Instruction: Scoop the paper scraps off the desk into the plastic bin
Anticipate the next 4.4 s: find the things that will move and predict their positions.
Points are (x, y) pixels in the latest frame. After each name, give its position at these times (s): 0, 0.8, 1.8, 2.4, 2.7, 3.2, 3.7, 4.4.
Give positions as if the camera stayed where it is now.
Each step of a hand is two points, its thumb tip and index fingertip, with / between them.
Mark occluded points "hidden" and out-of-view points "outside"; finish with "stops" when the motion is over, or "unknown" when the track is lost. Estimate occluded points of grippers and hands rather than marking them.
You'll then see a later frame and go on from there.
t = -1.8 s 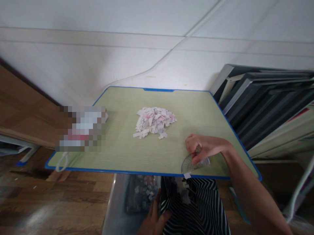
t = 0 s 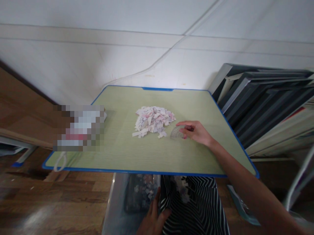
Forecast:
clear plastic protractor: (178, 133) (176, 130) (179, 134) (178, 134) (179, 132) (184, 132) (185, 130) (182, 136)
small bunch of paper scraps: (162, 134) (162, 134) (167, 141) (168, 141) (170, 137) (172, 140) (174, 136) (174, 146)
right hand: (179, 131)/(175, 127) (178, 130)/(174, 124) (181, 133)/(175, 129) (180, 134)/(173, 129) (182, 131)/(175, 126) (186, 130)/(179, 126) (187, 129)/(180, 125) (183, 135)/(177, 131)

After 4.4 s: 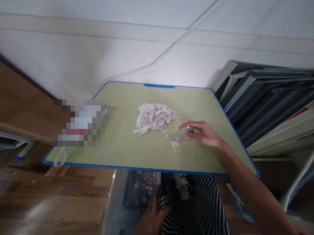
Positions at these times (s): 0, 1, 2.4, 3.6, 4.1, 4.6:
clear plastic protractor: (184, 134) (176, 142) (164, 144) (170, 134) (166, 137) (166, 137)
small bunch of paper scraps: (175, 144) (177, 153) hidden hidden hidden hidden
left hand: (165, 226)/(170, 208) (165, 225)/(170, 209) (168, 231)/(170, 206) (169, 229)/(173, 206) (170, 234)/(171, 207) (167, 231)/(172, 206)
right hand: (185, 133)/(178, 129) (178, 143)/(173, 137) (165, 145)/(164, 139) (171, 134)/(167, 128) (167, 138)/(164, 131) (168, 137)/(167, 130)

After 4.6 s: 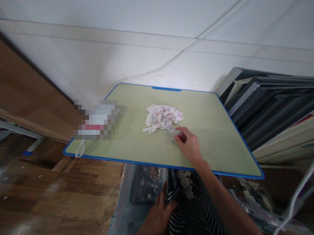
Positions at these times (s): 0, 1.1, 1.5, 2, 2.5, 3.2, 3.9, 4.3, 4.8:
clear plastic protractor: (173, 136) (163, 146) (181, 128) (173, 131) (170, 130) (156, 156) (167, 130) (164, 131) (154, 154)
left hand: (173, 227)/(177, 203) (174, 229)/(178, 202) (173, 229)/(177, 203) (174, 226)/(179, 202) (173, 227)/(176, 204) (172, 221)/(176, 204) (174, 224)/(178, 204) (175, 225)/(178, 204) (171, 219)/(177, 203)
right hand: (175, 136)/(174, 130) (168, 145)/(162, 140) (181, 127)/(178, 122) (176, 130)/(171, 125) (171, 131)/(167, 126) (157, 158)/(151, 151) (167, 129)/(164, 125) (166, 131)/(162, 126) (156, 156)/(149, 148)

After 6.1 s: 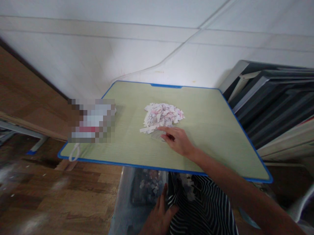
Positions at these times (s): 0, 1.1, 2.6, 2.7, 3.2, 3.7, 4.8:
clear plastic protractor: (159, 136) (157, 134) (163, 138) (162, 141) (162, 145) (162, 142) (164, 137)
left hand: (174, 227)/(178, 207) (170, 220)/(177, 206) (171, 222)/(179, 207) (171, 222)/(179, 208) (175, 224)/(179, 206) (173, 224)/(178, 208) (176, 229)/(179, 206)
right hand: (161, 135)/(156, 130) (161, 133)/(151, 127) (168, 139)/(158, 133) (168, 141)/(158, 136) (167, 145)/(158, 140) (167, 142)/(158, 137) (169, 138)/(159, 134)

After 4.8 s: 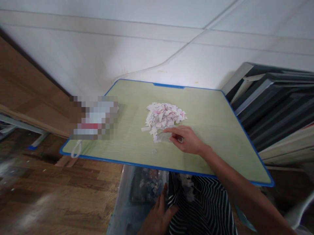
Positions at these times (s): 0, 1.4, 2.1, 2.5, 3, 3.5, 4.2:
clear plastic protractor: (166, 137) (165, 133) (168, 134) (171, 133) (174, 133) (176, 134) (176, 138)
right hand: (171, 138)/(161, 134) (171, 131)/(162, 127) (172, 131)/(164, 129) (174, 129)/(167, 127) (178, 130)/(170, 129) (180, 131)/(172, 129) (179, 134)/(171, 133)

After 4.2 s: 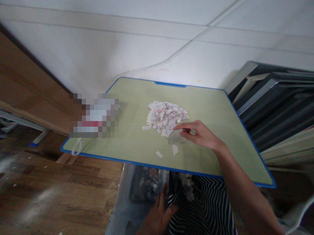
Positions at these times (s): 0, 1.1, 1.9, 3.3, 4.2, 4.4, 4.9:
clear plastic protractor: (177, 137) (182, 130) (180, 132) (180, 136) (180, 134) (175, 141) (180, 135)
left hand: (176, 230)/(178, 206) (173, 225)/(178, 204) (168, 215)/(176, 206) (168, 215)/(174, 207) (173, 225)/(176, 207) stops
right hand: (180, 133)/(172, 132) (187, 126)/(179, 123) (185, 128)/(177, 125) (185, 133)/(177, 130) (184, 132)/(177, 128) (180, 138)/(173, 135) (183, 132)/(176, 129)

